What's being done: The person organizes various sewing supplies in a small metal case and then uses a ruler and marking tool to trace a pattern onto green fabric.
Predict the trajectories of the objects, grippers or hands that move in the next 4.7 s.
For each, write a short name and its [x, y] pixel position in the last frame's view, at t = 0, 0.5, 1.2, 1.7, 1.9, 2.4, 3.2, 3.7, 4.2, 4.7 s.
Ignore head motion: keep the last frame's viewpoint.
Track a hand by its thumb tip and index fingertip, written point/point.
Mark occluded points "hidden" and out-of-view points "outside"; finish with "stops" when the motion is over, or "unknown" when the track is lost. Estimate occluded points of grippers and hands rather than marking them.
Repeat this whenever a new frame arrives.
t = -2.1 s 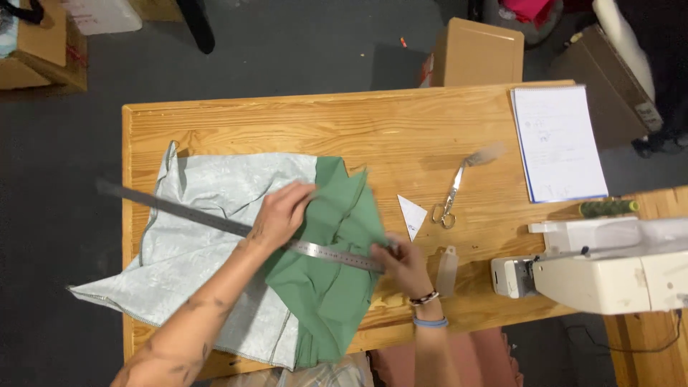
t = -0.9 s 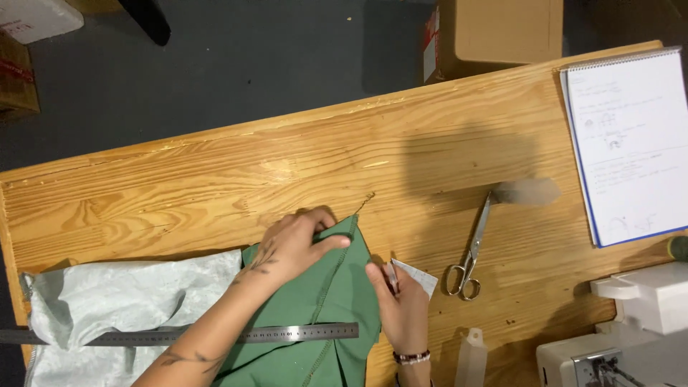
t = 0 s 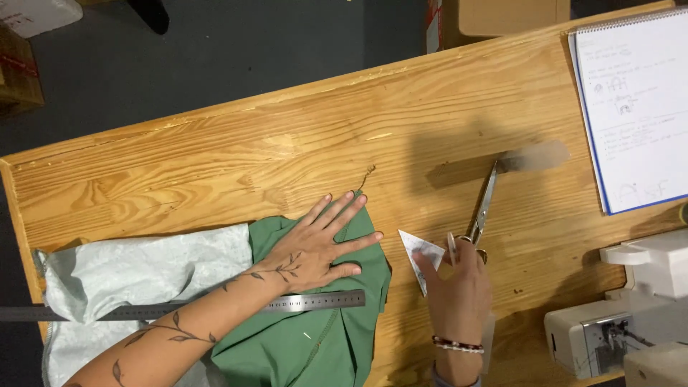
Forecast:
green and pale blue sewn fabric: [231, 306] [221, 311] [209, 288] stops
white paper triangle template: [420, 252] [410, 231] [347, 208] stops
orange marking pen with clear cap: [451, 248] [422, 240] [380, 228] [371, 233] [377, 234] [382, 239] [370, 218] [372, 215] [369, 212] hidden
left hand: [360, 270]/[382, 232] [325, 246]/[329, 230] [346, 253]/[350, 219] [349, 255]/[351, 218] [345, 255]/[353, 220] [344, 255]/[357, 221] [347, 252]/[357, 216] [357, 281]/[332, 219] [353, 241]/[354, 215] [354, 244]/[358, 218]
right hand: [416, 253]/[441, 245] [417, 239]/[421, 252] [359, 223]/[368, 210] [361, 232]/[363, 213] [368, 232]/[367, 213] [374, 235]/[375, 223] [369, 225]/[359, 198] stops

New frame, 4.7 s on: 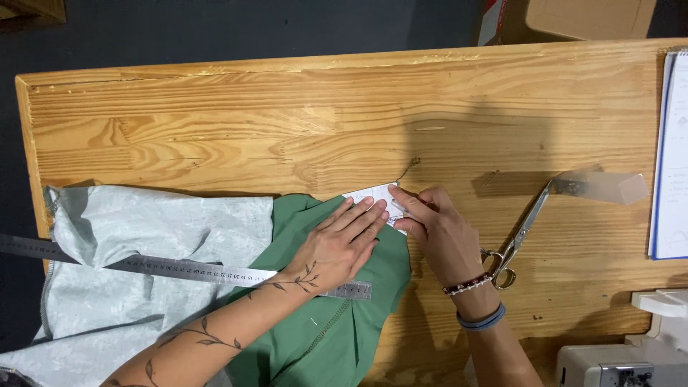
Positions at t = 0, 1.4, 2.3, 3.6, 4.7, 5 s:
orange marking pen with clear cap: hidden [441, 260] [400, 242] [405, 246] [433, 260] [441, 266]
left hand: [380, 242]/[389, 216] [376, 190]/[383, 185] [374, 203]/[395, 206] [373, 203]/[382, 197] [365, 193]/[382, 194] [368, 196]/[376, 192]
right hand: [397, 223]/[394, 190] [435, 247]/[421, 242] [381, 235]/[392, 235] [389, 242]/[398, 240] [417, 249]/[423, 250] [431, 261]/[436, 260]

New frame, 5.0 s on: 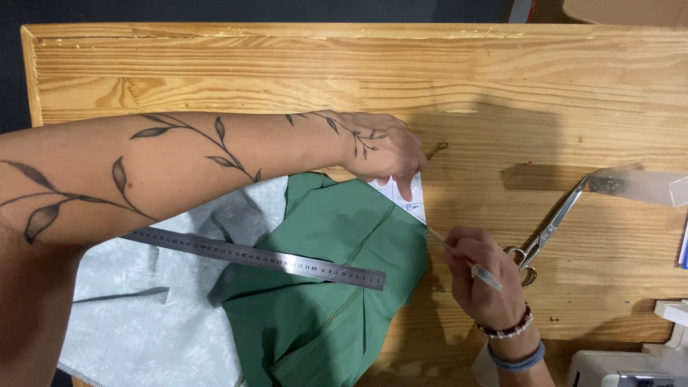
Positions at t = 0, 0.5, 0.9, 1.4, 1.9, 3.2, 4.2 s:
green and pale blue sewn fabric: [245, 276] [245, 276] [245, 276] [245, 276] [239, 279] [241, 305] [214, 279]
white paper triangle template: [406, 195] [408, 182] [449, 185] [456, 232] stops
orange marking pen with clear cap: [464, 258] [522, 233] [468, 216] [443, 340] [375, 351] outside [409, 383]
left hand: [384, 180]/[393, 176] [396, 150]/[407, 147] [311, 193]/[327, 176] [221, 313]/[230, 295] [273, 324]/[273, 295] [393, 349]/[389, 337] [392, 300]/[379, 295]
right hand: [452, 252]/[459, 251] [509, 233]/[497, 230] [438, 219]/[455, 224] [425, 330]/[437, 328] [351, 353]/[370, 338] outside [390, 371]/[378, 380]

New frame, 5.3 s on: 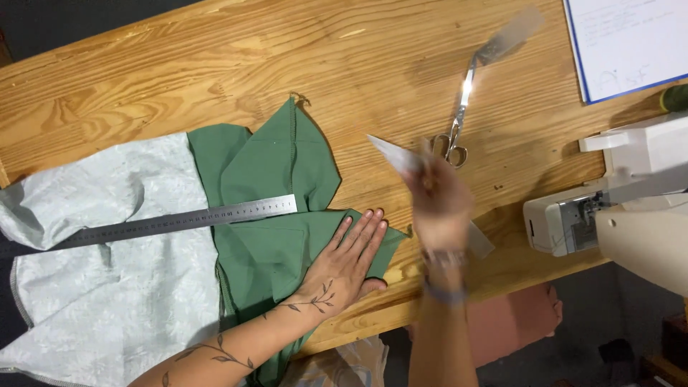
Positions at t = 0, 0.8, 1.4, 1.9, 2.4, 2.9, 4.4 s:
green and pale blue sewn fabric: [204, 253] [220, 258] stops
white paper triangle template: [398, 157] [384, 243] [383, 242] [384, 242] [384, 240] [385, 240] [378, 247]
orange marking pen with clear cap: [428, 177] [413, 260] [399, 263] stops
left hand: [391, 287]/[388, 226] [375, 273]/[378, 238] [377, 271]/[378, 237] [376, 271]/[378, 235] [385, 262]/[379, 237] [384, 258]/[378, 235] [402, 243]/[384, 226]
right hand: [402, 175]/[419, 162] [386, 254]/[394, 263] [388, 259]/[397, 238] stops

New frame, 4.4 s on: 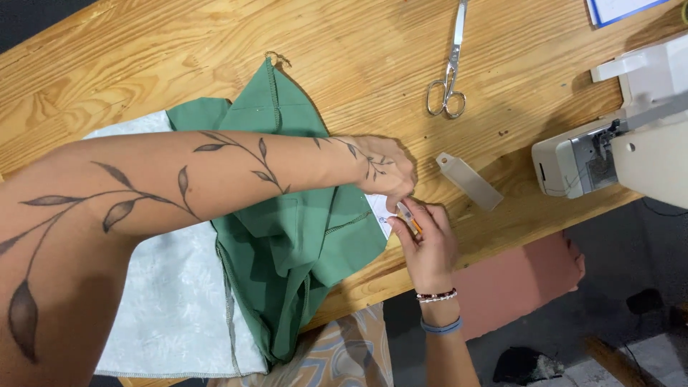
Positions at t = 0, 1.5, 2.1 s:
white paper triangle template: [382, 211] [379, 196] [380, 199]
orange marking pen with clear cap: [410, 221] [372, 233] [385, 253]
left hand: [407, 205]/[386, 188] [377, 190]/[378, 195] [383, 208]/[366, 186]
right hand: [390, 222]/[404, 199] [364, 212]/[361, 217] [375, 235]/[375, 237]

